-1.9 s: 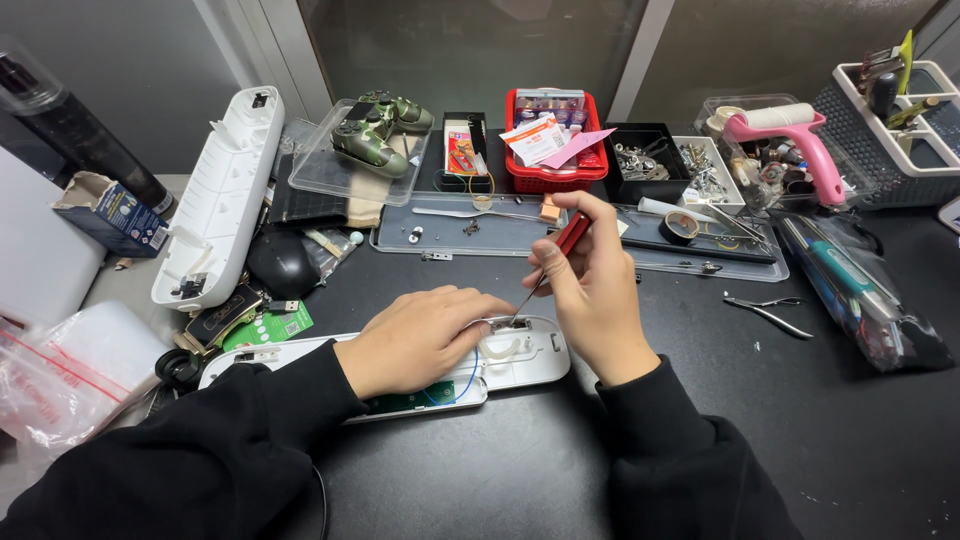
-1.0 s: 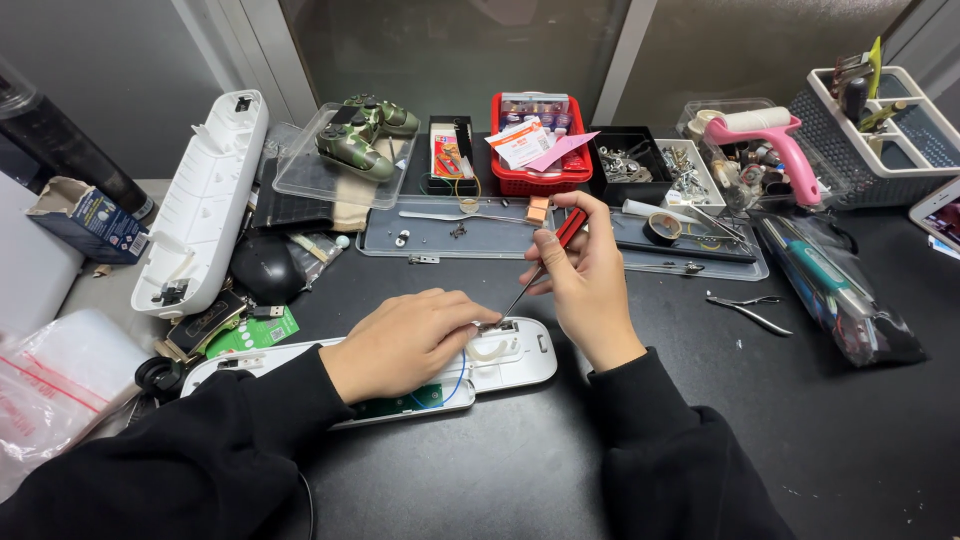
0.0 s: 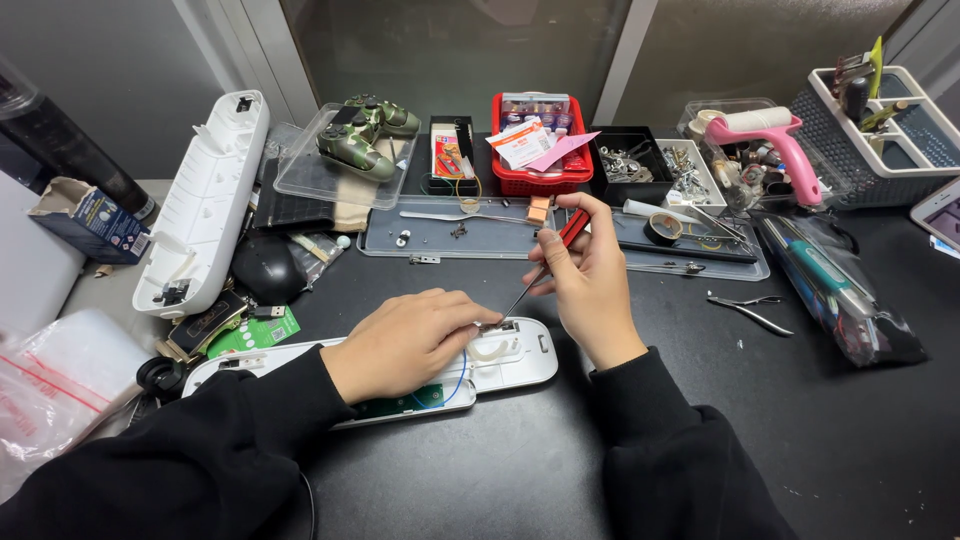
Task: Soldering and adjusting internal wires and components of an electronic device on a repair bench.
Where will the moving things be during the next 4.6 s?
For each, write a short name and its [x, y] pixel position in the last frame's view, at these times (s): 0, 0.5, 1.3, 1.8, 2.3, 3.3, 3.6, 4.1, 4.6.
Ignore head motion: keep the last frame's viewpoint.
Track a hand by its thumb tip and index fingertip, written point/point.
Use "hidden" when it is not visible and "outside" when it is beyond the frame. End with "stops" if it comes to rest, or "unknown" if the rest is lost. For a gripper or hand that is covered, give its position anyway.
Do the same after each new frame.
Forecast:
red-handled screwdriver: [554, 253] [542, 261] [525, 277] [533, 272] [532, 273] stops
right hand: [546, 230]/[560, 202] [528, 244]/[541, 211] [497, 277]/[512, 239] [512, 263]/[526, 230] [509, 265]/[524, 231] [503, 270]/[503, 228] [502, 274]/[502, 230] [508, 276]/[508, 233] [501, 282]/[498, 236]

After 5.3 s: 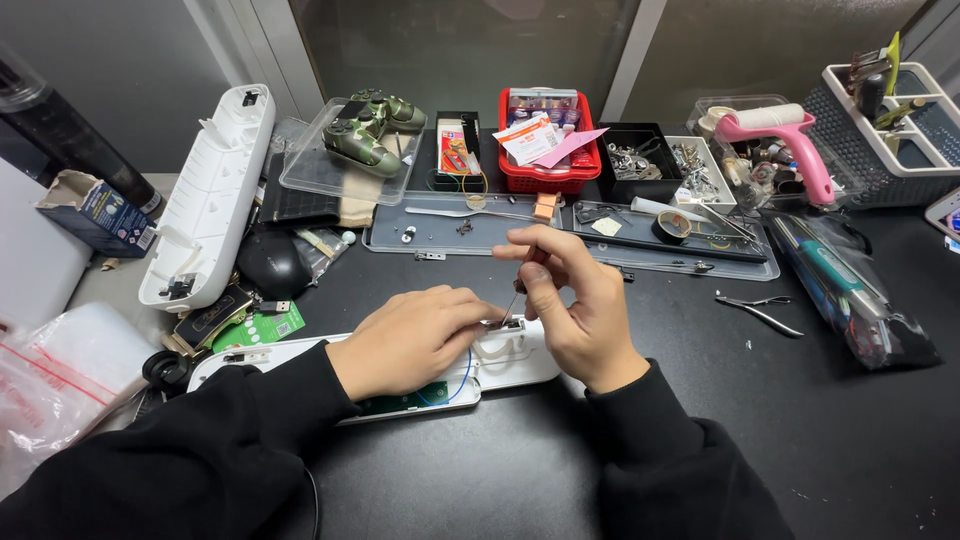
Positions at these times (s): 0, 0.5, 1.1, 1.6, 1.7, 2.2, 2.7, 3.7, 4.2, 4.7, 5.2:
red-handled screwdriver: [526, 272] [535, 264] [533, 265] [536, 267] [539, 264] [543, 267] [542, 264] [547, 264] [543, 268] [541, 262] [539, 261]
right hand: [530, 265]/[514, 237] [511, 263]/[532, 216] [519, 261]/[528, 219] [542, 259]/[530, 223] [548, 261]/[529, 228] [545, 242]/[539, 227] [527, 246]/[538, 220] [550, 254]/[544, 217] [542, 257]/[533, 232] [509, 262]/[540, 206] [537, 254]/[535, 213]

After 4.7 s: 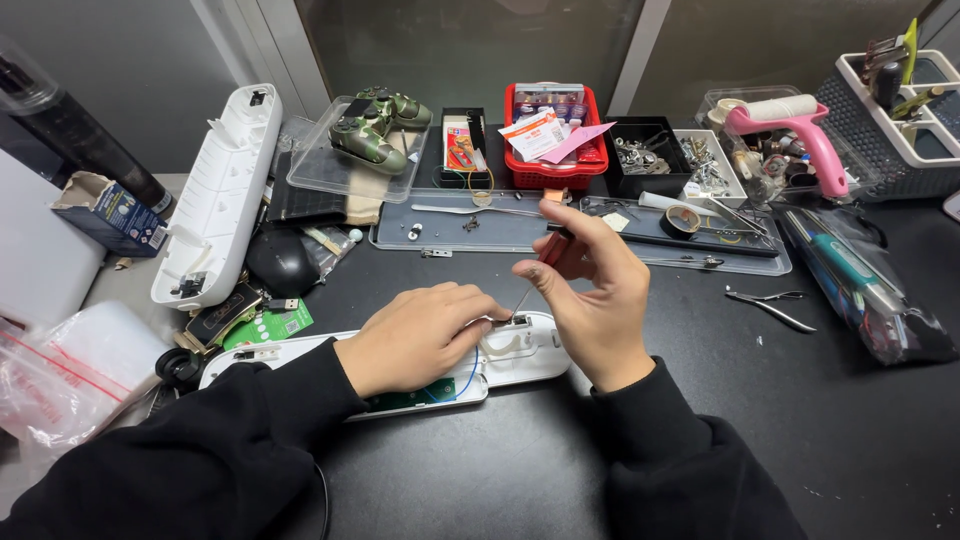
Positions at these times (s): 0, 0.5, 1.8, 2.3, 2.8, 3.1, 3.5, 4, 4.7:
right hand: [515, 258]/[546, 201] [544, 250]/[541, 208] [561, 256]/[540, 224] [535, 254]/[542, 221] [525, 259]/[546, 201] [538, 251]/[545, 202] [562, 254]/[547, 212] [561, 256]/[544, 224] [517, 263]/[542, 208]

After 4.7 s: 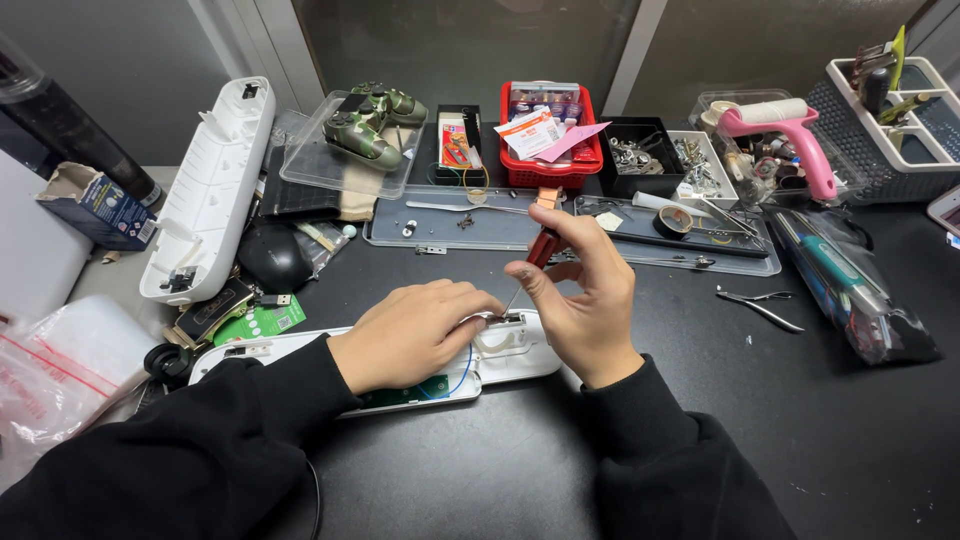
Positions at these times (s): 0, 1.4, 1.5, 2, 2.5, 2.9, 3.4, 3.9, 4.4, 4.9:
right hand: [513, 261]/[539, 206] [543, 253]/[540, 209] [544, 254]/[541, 208] [544, 254]/[541, 208] [541, 254]/[537, 209] [540, 255]/[535, 209] [536, 257]/[532, 210] [523, 258]/[531, 208] stops

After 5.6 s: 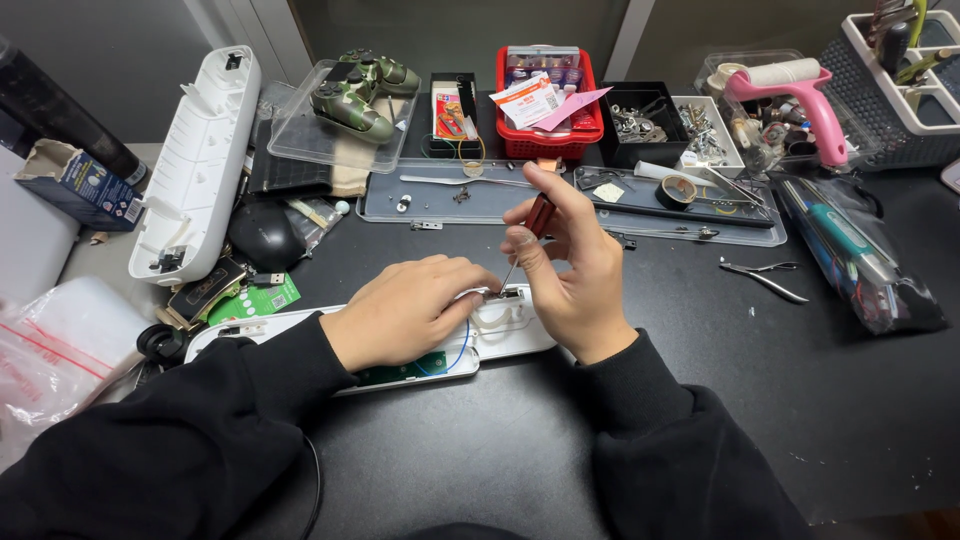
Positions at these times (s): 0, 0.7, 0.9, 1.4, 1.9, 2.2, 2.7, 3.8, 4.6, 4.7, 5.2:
right hand: [518, 229]/[536, 170] [548, 230]/[539, 173] [519, 232]/[530, 177] [514, 233]/[535, 167] [527, 228]/[539, 164] [525, 232]/[537, 168] [526, 232]/[535, 172] [517, 236]/[525, 179] [506, 243]/[516, 184] stops

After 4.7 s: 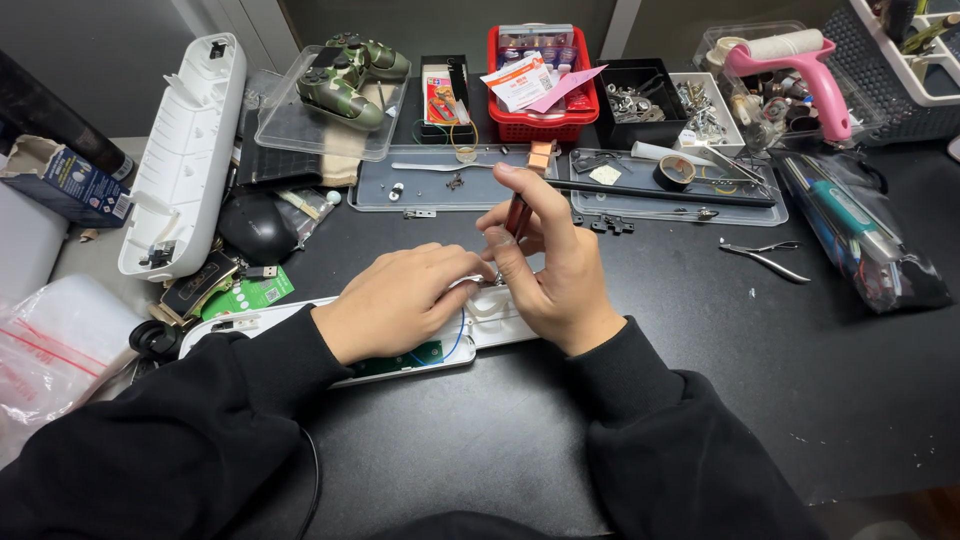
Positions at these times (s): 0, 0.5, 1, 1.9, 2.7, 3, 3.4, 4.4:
red-handled screwdriver: [513, 222] [512, 224] [511, 224] [509, 226] [509, 225] [509, 222] [508, 221] [532, 224]
left hand: [472, 284]/[484, 276] [471, 284]/[485, 275] [471, 287]/[485, 276] [468, 286]/[481, 273] [469, 285]/[483, 273] [471, 286]/[484, 278] [472, 285]/[486, 276] [497, 282]/[489, 277]
right hand: [495, 229]/[504, 169] [497, 231]/[505, 169] [491, 234]/[502, 174] [487, 235]/[499, 175] [488, 234]/[499, 171] [486, 231]/[514, 154] [496, 231]/[517, 157] [534, 228]/[517, 176]

